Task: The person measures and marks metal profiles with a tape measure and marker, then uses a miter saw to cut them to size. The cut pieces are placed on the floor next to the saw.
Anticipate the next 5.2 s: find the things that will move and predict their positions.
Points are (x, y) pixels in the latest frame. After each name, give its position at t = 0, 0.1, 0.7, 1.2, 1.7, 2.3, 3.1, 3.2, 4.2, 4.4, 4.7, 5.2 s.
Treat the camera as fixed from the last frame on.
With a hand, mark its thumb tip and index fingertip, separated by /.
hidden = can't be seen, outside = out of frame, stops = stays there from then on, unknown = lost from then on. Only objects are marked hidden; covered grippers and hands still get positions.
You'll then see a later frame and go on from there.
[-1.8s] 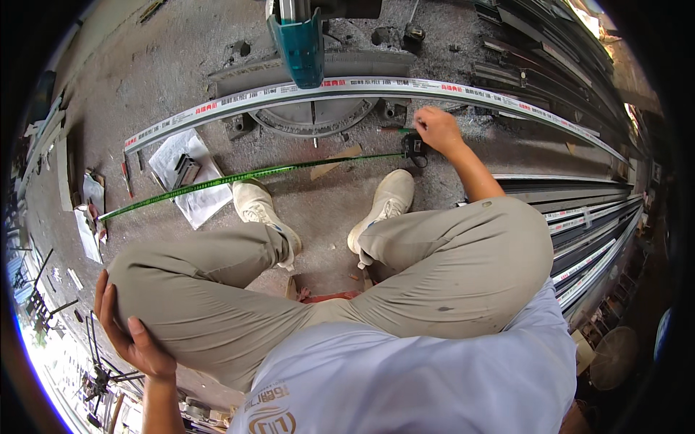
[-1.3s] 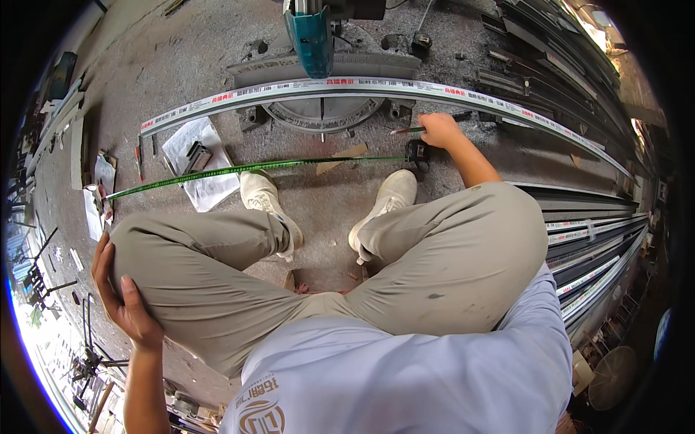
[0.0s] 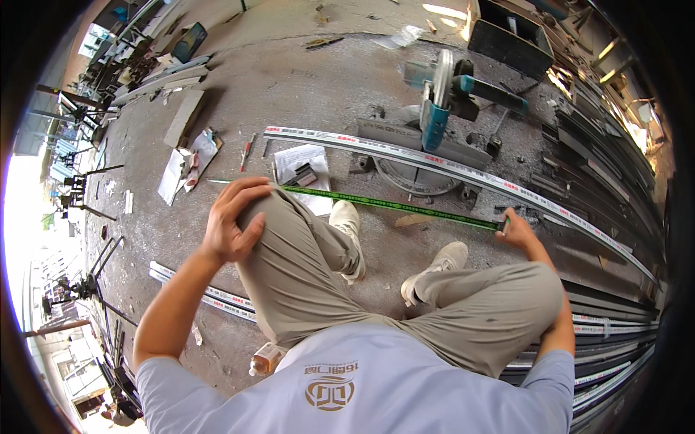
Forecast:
black tape measure with green blade: (505, 226) (511, 219) (517, 214) (523, 196) (512, 191) (523, 189) (506, 195) (506, 194) (499, 194) (498, 196) (500, 196) (507, 205)
green marker pen: (507, 220) (513, 214) (526, 225) (534, 214) (522, 202) (531, 201) (506, 200) (506, 199) (500, 191) (501, 192) (501, 190) (471, 175)
left hand: (263, 219)/(267, 190) (264, 205)/(274, 185) (333, 197)/(332, 186) (344, 168)/(340, 162) (358, 165)/(357, 157) (351, 157)/(360, 141) (323, 160)/(332, 144) (320, 159)/(329, 144) (461, 219)/(478, 193) (467, 215)/(481, 192) (469, 209)/(483, 192) (467, 204)/(478, 200)
right hand: (498, 235)/(505, 219) (509, 229)/(511, 212) (517, 233)/(518, 219) (528, 218)/(529, 206) (512, 205)/(518, 201) (522, 201)/(528, 198) (497, 196)/(507, 197) (496, 196)/(507, 197) (495, 193)/(504, 193) (495, 194)/(505, 193) (495, 191)/(504, 191) (456, 172)/(455, 173)

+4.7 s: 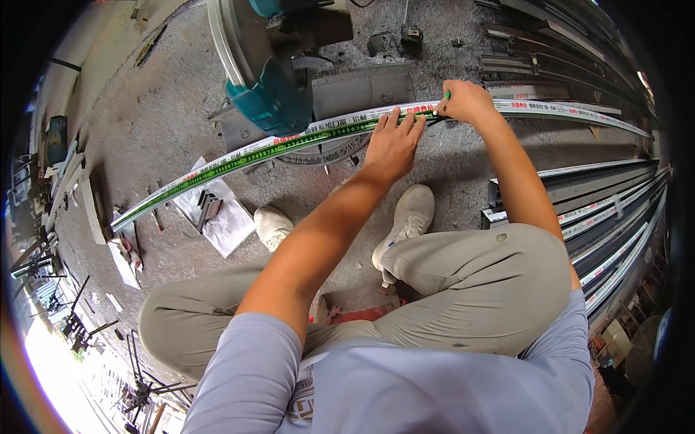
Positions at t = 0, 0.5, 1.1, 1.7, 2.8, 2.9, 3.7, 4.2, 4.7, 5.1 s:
long metal profile with printed white film: (364, 116) (364, 116) (364, 116) (364, 116) (364, 116) (364, 116) (364, 116) (375, 121) (346, 94) (353, 87)
black tape measure with green blade: (447, 109) (461, 119) (459, 120) (459, 119) (450, 121) (450, 118) (436, 179) (441, 167) stops
green marker pen: (445, 100) (392, 102) (379, 100) (379, 101) (463, 118) (464, 113) (439, 173) (433, 142) stops
teal and silver miter saw: (255, 63) (255, 63) (255, 63) (255, 63) (255, 63) (255, 63) (255, 63) (255, 63) (255, 63) (259, 39)
left hand: (410, 144)/(420, 115) (404, 139)/(417, 126) (411, 145)/(421, 128) (404, 143)/(418, 127) (410, 142)/(424, 117) (408, 142)/(420, 116) (316, 217)/(322, 196) (232, 180)/(229, 153) (204, 158)/(197, 140) (247, 135)/(222, 122)
right hand: (437, 104)/(450, 97) (368, 110)/(368, 110) (362, 113)/(364, 117) (361, 114)/(364, 118) (443, 123)/(451, 105) (445, 122)/(454, 105) (429, 180)/(430, 163) (454, 174)/(455, 152) (525, 77)/(528, 57) (369, 11)/outside

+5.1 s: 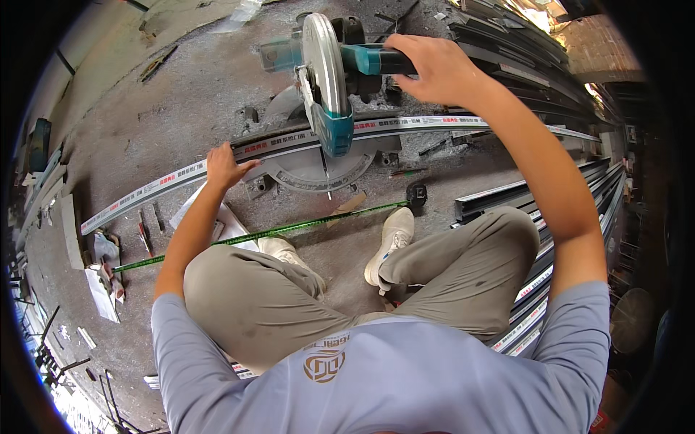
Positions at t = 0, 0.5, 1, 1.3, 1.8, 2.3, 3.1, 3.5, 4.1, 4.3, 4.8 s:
long metal profile with printed white film: (369, 127) (372, 124) (299, 140) (294, 143) (275, 150) (269, 152) (261, 158) (256, 162) (249, 168) (246, 172) (376, 213)
teal and silver miter saw: (326, 81) (328, 81) (338, 84) (342, 84) (354, 115) (360, 117) (364, 113) (366, 111) (368, 110) (369, 109) (377, 110)
left hand: (253, 164)/(228, 151) (250, 164)/(230, 144) (262, 158)/(231, 142) (262, 156)/(230, 139) (266, 153)/(232, 143) stops
right hand: (396, 76)/(384, 41) (395, 81)/(381, 58) (400, 80)/(395, 65) (403, 91)/(395, 71) (399, 169)/(393, 145) (394, 172)/(394, 152) (395, 172)/(399, 155) (396, 172)/(398, 154) (397, 174)/(398, 155) (398, 174)/(398, 156) (402, 178)/(402, 159)

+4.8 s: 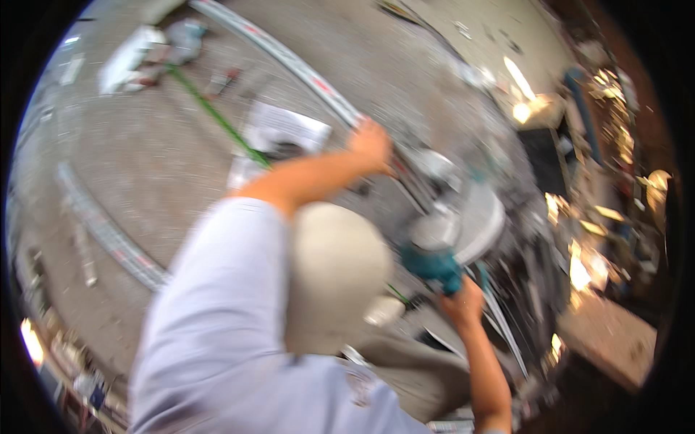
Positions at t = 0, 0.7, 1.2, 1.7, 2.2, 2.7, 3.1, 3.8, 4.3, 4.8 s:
long metal profile with printed white film: (497, 315) (497, 315) (497, 315) (497, 315) (497, 315) (497, 315) (497, 315) (497, 315) (506, 324) (485, 307)
short metal profile with printed white film: (320, 87) (303, 73) (322, 89) (303, 93) (155, 138) (130, 204) (119, 236) (118, 252) stops
teal and silver miter saw: (454, 233) (444, 233) (470, 221) (483, 217) (492, 210) stops
left hand: (391, 177)/(379, 140) (392, 177)/(385, 136) (393, 177)/(384, 138) (362, 175)/(372, 150) (210, 159)/(223, 141) (176, 215)/(177, 207) (160, 244)/(156, 235) (223, 230)/(221, 190) (233, 289)/(244, 225) (298, 292)/(294, 208)
right hand: (441, 292)/(454, 284) (423, 283)/(435, 269) (474, 278)/(483, 266) (501, 261)/(508, 251) (523, 235)/(536, 220) (527, 325)/(544, 323) (505, 336)/(518, 333) (506, 313)/(508, 308) (462, 288)/(473, 275) (439, 273)/(448, 263)

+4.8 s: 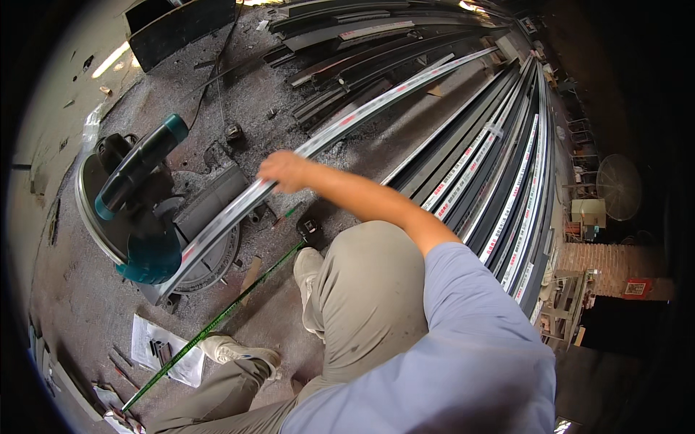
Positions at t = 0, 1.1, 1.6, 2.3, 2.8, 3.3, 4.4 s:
long metal profile with printed white film: (320, 141) (247, 199) (238, 207) (214, 231) stops
black tape measure with green blade: (309, 229) (309, 229) (309, 229) (309, 229) (310, 233) (314, 209) (289, 194)
green marker pen: (287, 215) (287, 215) (287, 215) (290, 211) (304, 200) (318, 173) (310, 125)
left hand: outside outside outside outside outside outside (140, 354)/(109, 330)
right hand: (278, 191)/(264, 180) (307, 164)/(292, 151) (308, 166)/(290, 150) (303, 209)/(298, 206) (302, 221)/(300, 201) (311, 205)/(311, 180) (296, 164)/(300, 136)

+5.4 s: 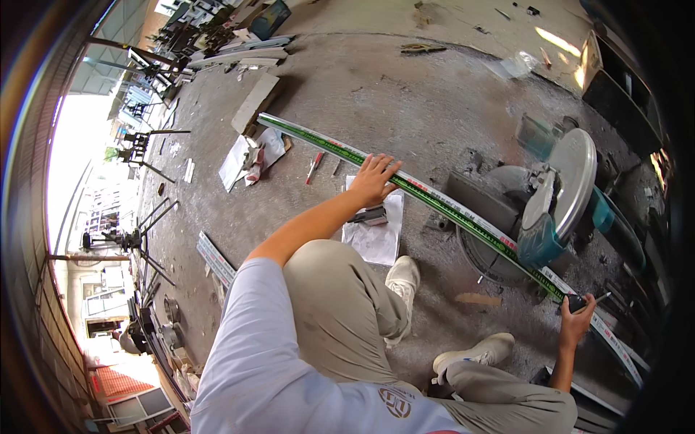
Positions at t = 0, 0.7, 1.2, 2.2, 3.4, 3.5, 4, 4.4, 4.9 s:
black tape measure with green blade: (574, 303) (570, 302) (569, 301) (572, 294) (571, 281) stops
green marker pen: (595, 302) (592, 296) (593, 296) (588, 289) (539, 258) stops
left hand: (398, 186)/(401, 162) (381, 198)/(393, 179) (470, 295)/(497, 285) (528, 285)/(547, 279) (526, 286)/(538, 275) stops
right hand: (570, 300)/(588, 294) (558, 300)/(580, 292) (559, 298)/(581, 290) (574, 281)/(583, 278) (526, 261)/(526, 257) stops

